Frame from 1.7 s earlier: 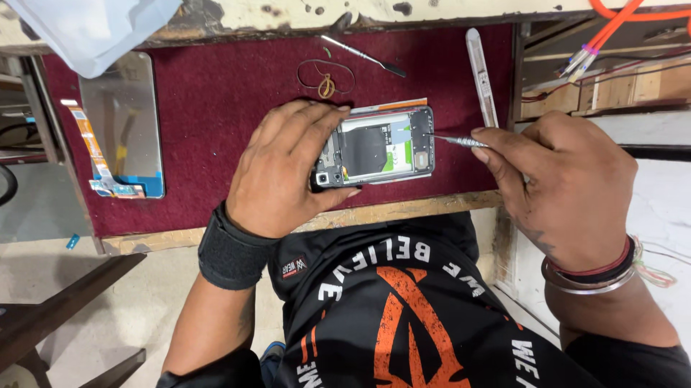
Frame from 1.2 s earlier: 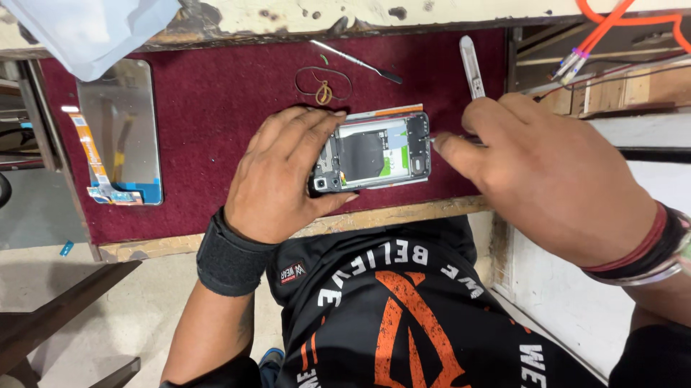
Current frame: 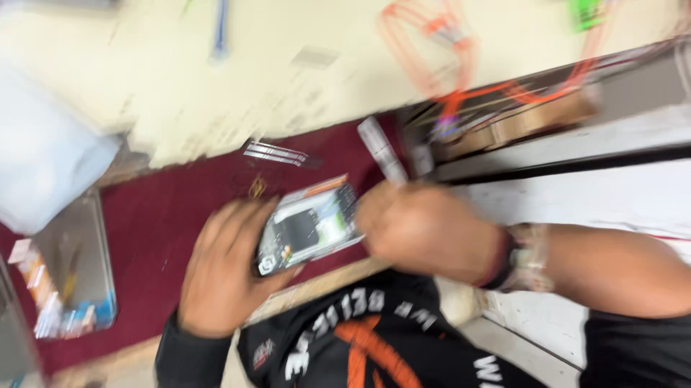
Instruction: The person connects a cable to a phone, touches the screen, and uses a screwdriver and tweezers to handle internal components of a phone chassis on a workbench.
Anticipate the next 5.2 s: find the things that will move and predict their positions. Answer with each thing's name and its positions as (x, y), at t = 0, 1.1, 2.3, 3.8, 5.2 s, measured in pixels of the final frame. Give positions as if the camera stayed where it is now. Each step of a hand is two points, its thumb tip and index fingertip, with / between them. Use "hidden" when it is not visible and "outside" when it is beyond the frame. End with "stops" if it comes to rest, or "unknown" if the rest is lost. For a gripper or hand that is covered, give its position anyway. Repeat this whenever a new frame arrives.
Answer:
opened phone chassis: (304, 226) (317, 225) (323, 228) (333, 227) (290, 235)
left hand: (296, 264)/(271, 197) (308, 245)/(286, 200) (311, 269)/(288, 201) (359, 246)/(350, 204) (359, 220)/(359, 206)
right hand: (384, 236)/(382, 222) (403, 237)/(410, 223) (405, 229)/(394, 214) (416, 231)/(406, 213) (387, 200)/(388, 190)

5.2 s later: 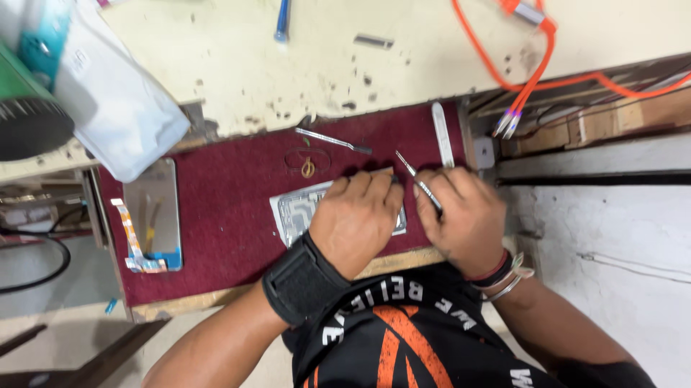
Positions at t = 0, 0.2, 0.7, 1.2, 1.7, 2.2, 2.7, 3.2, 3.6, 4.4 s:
opened phone chassis: (318, 213) (317, 210) (315, 214) (311, 216) (308, 219) (340, 213) stops
left hand: (386, 205)/(387, 191) (390, 209)/(387, 197) (387, 210)/(382, 199) (387, 211)/(383, 202) (382, 211)/(381, 199) (216, 43)/(207, 37) (217, 35)/(206, 36) (218, 22)/(203, 18) (217, 14)/(202, 8) (242, 18)/(205, 15)
right hand: (418, 187)/(421, 177) (422, 191)/(422, 177) (424, 198)/(426, 182) (423, 200)/(423, 184) (438, 202)/(445, 186) outside outside outside outside outside

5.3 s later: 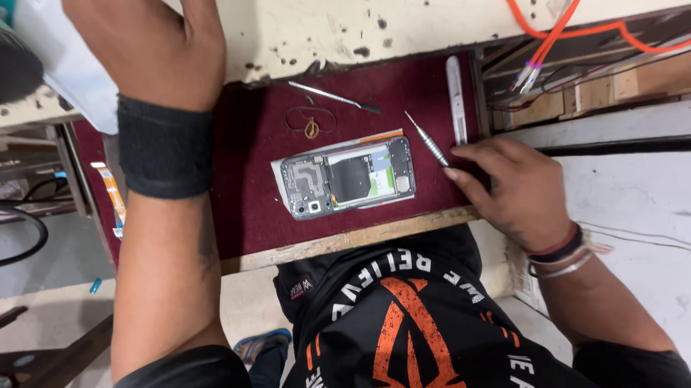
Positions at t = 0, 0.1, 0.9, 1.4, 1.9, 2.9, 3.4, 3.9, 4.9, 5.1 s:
silver precision screwdriver: (432, 145) (432, 144) (448, 158) (436, 146) (414, 146) (416, 139) (428, 141) (450, 137) stops
opened phone chassis: (348, 177) (348, 177) (375, 176) (370, 174) (361, 179) (366, 175) (367, 177) (371, 176) (321, 179) (324, 174)
white utility knife: (457, 102) (462, 97) (486, 84) stops
right hand: (449, 173)/(459, 150) (444, 169)/(455, 148) (460, 165)/(464, 150) (450, 151)/(454, 138) (457, 158)/(456, 147) (459, 167)/(443, 144) (466, 165)/(439, 137) (461, 156)/(448, 134) (443, 138)/(447, 127) (438, 140)/(442, 126)

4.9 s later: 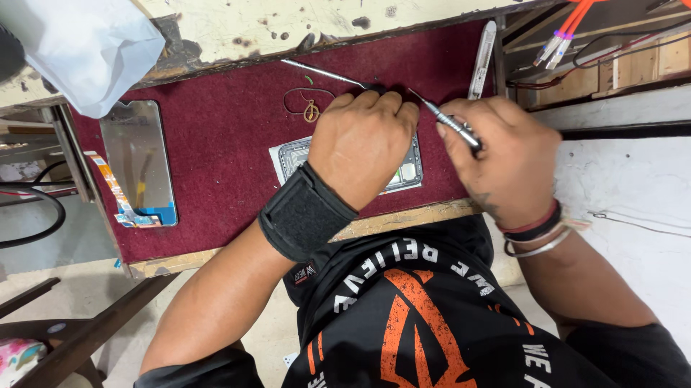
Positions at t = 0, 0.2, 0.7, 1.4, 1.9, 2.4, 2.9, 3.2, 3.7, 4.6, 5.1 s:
silver precision screwdriver: (451, 124) (446, 123) (447, 129) (443, 139) (444, 135) (447, 129) (454, 105) (481, 135) (462, 154) hidden hidden
opened phone chassis: (308, 167) (310, 161) (312, 158) (354, 194) (336, 188) (336, 188) (336, 188) (377, 166) (381, 160) (370, 162) (369, 168)
left hand: (397, 125)/(396, 121) (399, 124)/(397, 117) (399, 131)/(397, 119) (398, 125)/(391, 121) (394, 103)/(395, 87) outside outside (377, 161)/(378, 128) (378, 162)/(374, 125) (376, 164)/(375, 126) (372, 168)/(371, 130)
right hand: (443, 123)/(448, 111) (439, 125)/(442, 110) (438, 129)/(441, 109) (433, 136)/(435, 120) (434, 133)/(436, 118) (438, 129)/(441, 114) (458, 116)/(459, 97) (476, 149)/(483, 125) (475, 161)/(476, 146) (474, 177)/(463, 156) (464, 182)/(460, 171)

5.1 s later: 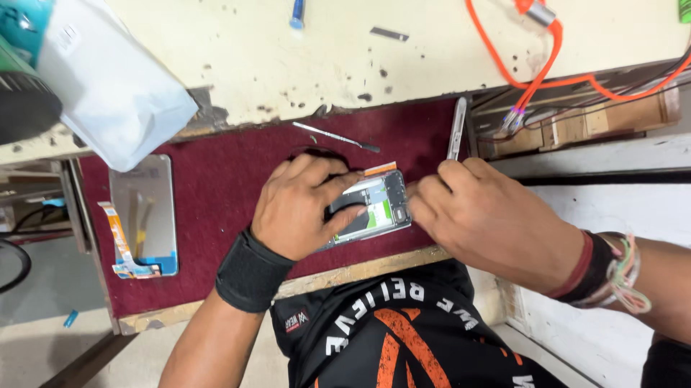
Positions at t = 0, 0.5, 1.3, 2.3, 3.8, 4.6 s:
opened phone chassis: (361, 210) (368, 213) (396, 204) (313, 217) (315, 217) (328, 214)
left hand: (360, 208)/(358, 175) (361, 213)/(360, 178) (393, 225)/(392, 194) (399, 215)/(401, 189) (399, 211)/(399, 200) (407, 213)/(397, 210)
right hand: (440, 221)/(436, 211) (437, 231)/(435, 216) (438, 236)/(437, 222) (441, 233)/(441, 219) (443, 198)/(450, 189) (436, 194)/(440, 182)

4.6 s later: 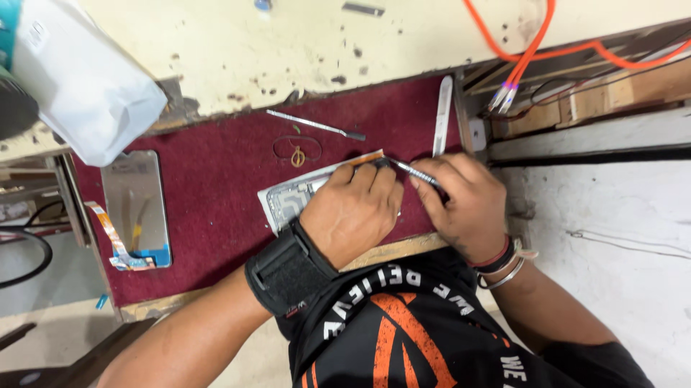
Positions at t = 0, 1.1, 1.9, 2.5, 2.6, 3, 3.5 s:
silver precision screwdriver: (417, 174) (425, 179) (425, 179) (413, 191) (412, 191) (410, 190) (422, 188)
opened phone chassis: (302, 203) (300, 195) (333, 212) stops
left hand: (385, 198)/(376, 196) (374, 195)/(375, 177) (207, 45)/(199, 41) (178, 23)/(165, 22) (179, 20)/(164, 19) (173, 20)/(165, 21) (156, 9)/outside
right hand: (415, 177)/(418, 165) (425, 191)/(425, 173) (427, 191)/(430, 174) (408, 195)/(410, 182) (407, 195)/(410, 182) (408, 193)/(411, 180) (422, 193)/(421, 179)

